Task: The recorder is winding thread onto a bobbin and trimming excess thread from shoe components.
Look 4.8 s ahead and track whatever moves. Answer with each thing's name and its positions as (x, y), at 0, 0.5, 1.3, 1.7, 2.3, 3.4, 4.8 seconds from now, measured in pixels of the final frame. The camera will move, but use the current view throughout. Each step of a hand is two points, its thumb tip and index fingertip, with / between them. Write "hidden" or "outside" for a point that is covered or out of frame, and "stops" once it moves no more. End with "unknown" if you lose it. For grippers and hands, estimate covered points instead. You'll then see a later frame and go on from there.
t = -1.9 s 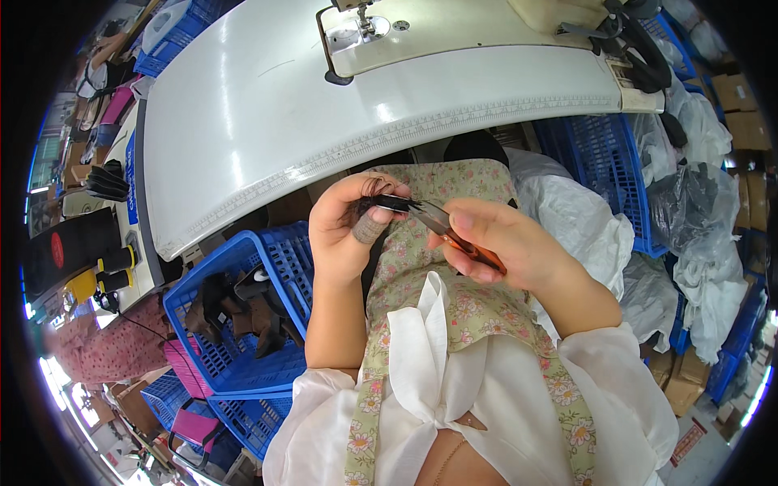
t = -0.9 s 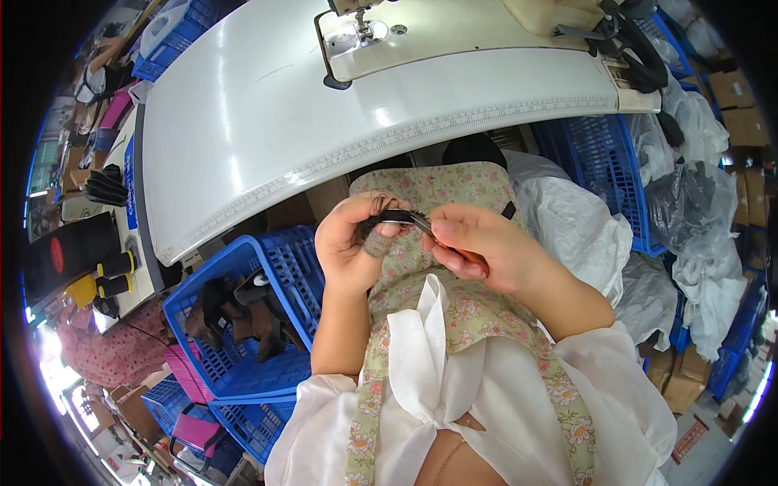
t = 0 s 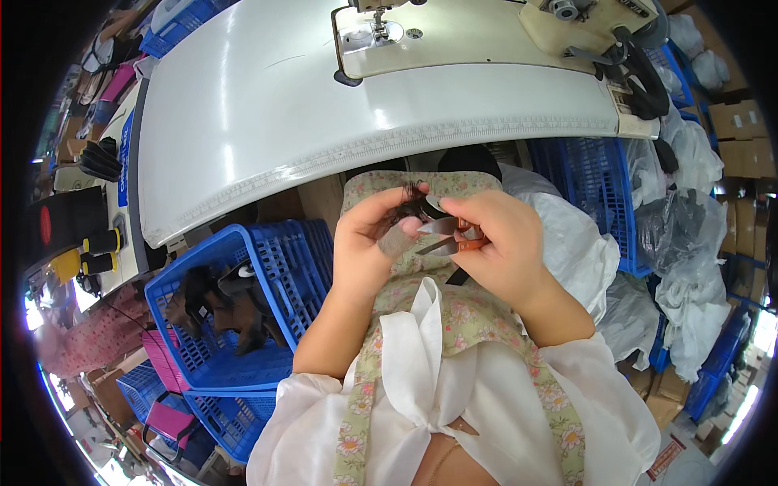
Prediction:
orange-handled thread snips: (459, 236) (449, 252) (489, 216) (483, 217) (492, 234) (480, 210) (498, 206)
metal bobbin with black thread: (434, 207) (429, 220) (447, 206) (440, 205) (444, 210) (449, 206) (467, 203)
tangled bunch of black thread: (408, 204) (395, 219) (399, 210) (389, 211) (394, 228) (391, 225) (394, 214)
left hand: (416, 229)/(411, 198) (410, 218)/(407, 219) (382, 184)/(399, 190) (373, 187)/(386, 192) (421, 230)/(417, 214) (383, 212)/(385, 218) (411, 213)/(403, 213)
right hand: (449, 240)/(450, 209) (446, 244)/(442, 221) (463, 207)/(449, 197) (457, 203)/(439, 195) (451, 228)/(454, 198) (462, 203)/(442, 187) (483, 199)/(457, 175)

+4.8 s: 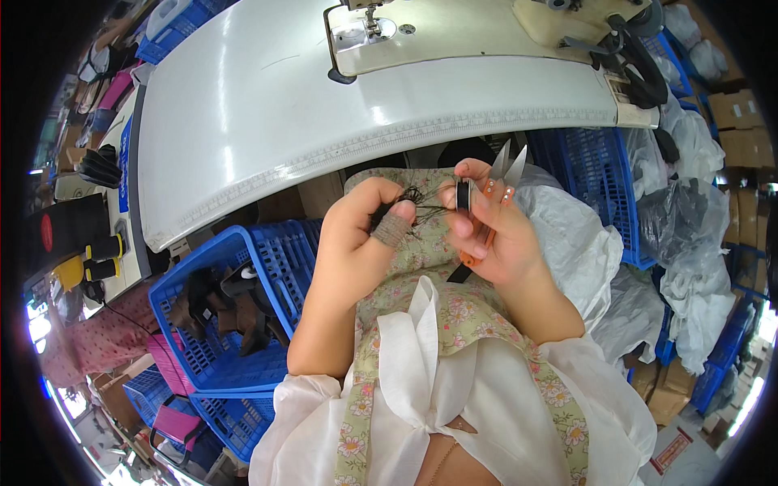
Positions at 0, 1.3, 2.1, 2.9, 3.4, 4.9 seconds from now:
orange-handled thread snips: (495, 198) (502, 204) (492, 197) (490, 198) (492, 216) (490, 222)
metal bobbin with black thread: (463, 196) (453, 194) (449, 198) (453, 191) (439, 221) (445, 207)
tangled bunch of black thread: (391, 209) (421, 211) (406, 209) (394, 192) (413, 216) (420, 223)
left hand: (408, 208)/(400, 208) (432, 216)/(422, 198) (422, 205)/(413, 197) (405, 186)/(405, 178) (427, 232)/(428, 198) (413, 233)/(426, 208)
right hand: (480, 191)/(453, 168) (463, 202)/(461, 184) (455, 196)/(451, 182) (472, 190)/(449, 179) (447, 236)/(459, 199) (445, 221)/(460, 200)

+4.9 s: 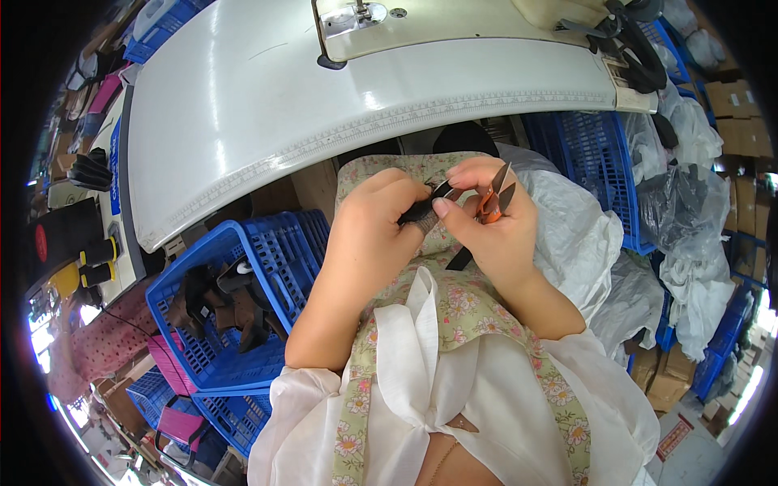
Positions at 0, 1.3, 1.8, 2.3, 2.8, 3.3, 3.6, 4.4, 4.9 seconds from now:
orange-handled thread snips: (490, 207) (495, 193) (480, 204) (507, 172) (494, 192) (510, 180) (513, 189) (518, 182) (497, 183)
metal bobbin with black thread: (442, 192) (448, 187) (437, 196) (473, 173) (450, 187) (469, 172) (468, 177) (480, 195) (466, 179)
tangled bunch of black thread: (416, 210) (383, 181) (419, 214) (403, 201) (395, 178) (416, 181) (426, 203) (417, 186) (402, 183)
left hand: (409, 221)/(422, 194) (412, 180)/(411, 183) (403, 221)/(418, 196) (417, 210)/(414, 198) (392, 148)/(400, 156) (441, 180)/(431, 173) (445, 205)/(438, 194) (409, 153)/(421, 167) (394, 147)/(403, 161)
right hand: (442, 207)/(458, 184) (449, 199)/(456, 173) (443, 208)/(450, 182) (492, 174)/(477, 156) (452, 201)/(456, 174) (480, 179)/(475, 156) (470, 191)/(480, 162) (496, 197)/(478, 175) (483, 178)/(466, 164)

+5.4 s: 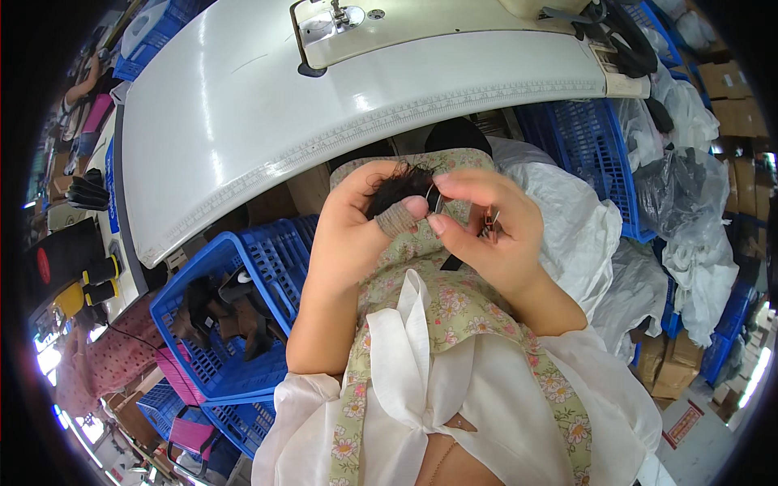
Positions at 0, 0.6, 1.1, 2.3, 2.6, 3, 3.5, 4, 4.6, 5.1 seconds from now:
orange-handled thread snips: (491, 225) (502, 225) (483, 227) (474, 231) (467, 236) (452, 234) (481, 214) (478, 189) (475, 199) (507, 190)
metal bobbin with black thread: (434, 199) (440, 199) (411, 185) (420, 208) (415, 211) (406, 212) (401, 184) (440, 211) (438, 224) (462, 202)
tangled bunch of black thread: (399, 191) (402, 198) (380, 196) (397, 212) (393, 214) (384, 217) (367, 186) (409, 202) (366, 188) (410, 225)
left hand: (423, 207)/(416, 178) (438, 225)/(414, 179) (414, 205)/(382, 172) (415, 223)/(392, 192) (413, 226)/(393, 192) (411, 222)/(389, 190) (405, 203)/(383, 165) (426, 217)/(423, 195) (358, 180)/(370, 177) (417, 231)/(421, 214)
right hand: (439, 222)/(450, 189) (453, 228)/(465, 192) (490, 235)/(459, 203) (464, 245)/(441, 223) (463, 245)/(439, 233) (453, 240)/(428, 230) (465, 231)/(441, 213) (447, 201)/(443, 197) (447, 221)/(433, 208) (470, 208)/(468, 182)

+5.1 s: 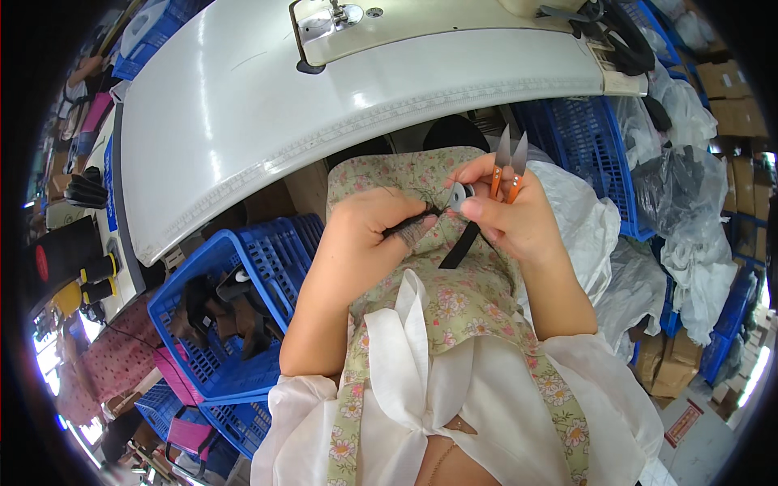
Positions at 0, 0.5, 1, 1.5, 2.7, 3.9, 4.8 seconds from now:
orange-handled thread snips: (506, 185) (493, 212) (496, 212) (505, 214) (506, 218) (529, 177) (518, 202)
metal bobbin with black thread: (461, 197) (449, 199) (445, 211) (458, 212) (459, 221) (483, 175) (471, 218)
tangled bunch of black thread: (408, 220) (398, 200) (381, 186) (399, 204) (395, 210) (322, 190) (277, 187)
left hand: (415, 227)/(419, 210) (397, 203)/(418, 192) (355, 153)/(368, 170) (423, 209)/(409, 204) (410, 204)/(395, 201) (319, 166)/(318, 179) (253, 167)/(265, 172)
right hand: (469, 202)/(466, 177) (448, 219)/(462, 189) (448, 231)/(449, 202) (456, 235)/(462, 205) (459, 235)/(465, 206) (492, 187)/(492, 159) (472, 235)/(475, 197)

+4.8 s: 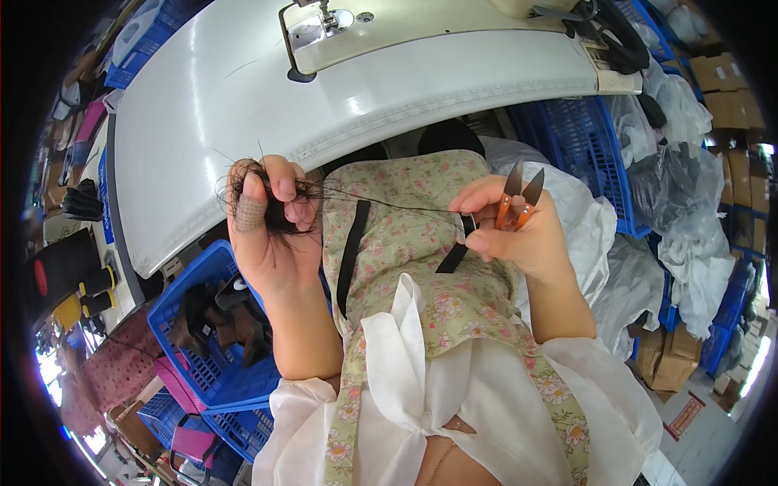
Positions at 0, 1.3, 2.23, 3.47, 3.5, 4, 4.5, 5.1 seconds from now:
orange-handled thread snips: (514, 210) (517, 220) (518, 180) (504, 185) (505, 187) (508, 220) (508, 217) (504, 202)
metal bobbin with black thread: (467, 227) (464, 221) (477, 184) (461, 191) (462, 191) (462, 209) (460, 226) (458, 192)
tangled bunch of black thread: (272, 204) (424, 219) (412, 231) (406, 192) (408, 196) (408, 227) (382, 174) (402, 191)
left hand: (248, 184)/(260, 189) (456, 227)/(438, 219) (421, 239)/(420, 223) (426, 190)/(417, 184) (430, 195)/(422, 187) (421, 234)/(416, 215) (394, 173)/(396, 167) (425, 182)/(413, 172)
right hand: (469, 244)/(470, 206) (475, 245)/(469, 209) (493, 187)/(479, 166) (471, 193)/(459, 179) (471, 190)/(459, 177) (456, 227)/(467, 187) (460, 238)/(467, 199) (458, 206)/(458, 176)

